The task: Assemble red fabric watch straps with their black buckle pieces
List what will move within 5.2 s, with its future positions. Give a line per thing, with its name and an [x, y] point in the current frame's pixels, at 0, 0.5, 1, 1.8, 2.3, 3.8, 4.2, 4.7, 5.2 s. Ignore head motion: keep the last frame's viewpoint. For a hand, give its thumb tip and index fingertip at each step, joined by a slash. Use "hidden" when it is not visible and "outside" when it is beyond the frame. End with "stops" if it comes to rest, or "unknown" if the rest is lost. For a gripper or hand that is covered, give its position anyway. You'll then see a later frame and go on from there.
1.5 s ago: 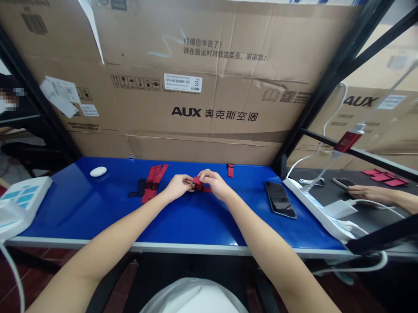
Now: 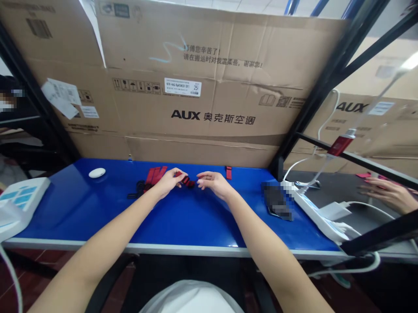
red fabric watch strap with black buckle: [186, 181] [192, 183] [194, 188] [193, 186] [191, 183] [194, 188] [196, 183] stops
left hand: [187, 175]/[183, 176] [194, 178]/[192, 176] [198, 188]/[198, 185] [198, 194]/[200, 185] [197, 188]/[195, 180] [189, 187]/[189, 186] [195, 194]/[197, 192] [196, 194]/[194, 182] [192, 194]/[188, 181]
right hand: [199, 181]/[198, 178] [196, 183]/[197, 187] [195, 189]/[199, 192] [199, 188]/[199, 190] [197, 184]/[198, 181] [198, 193]/[195, 186] [199, 189]/[204, 178] [198, 193]/[204, 179] [197, 194]/[203, 180]

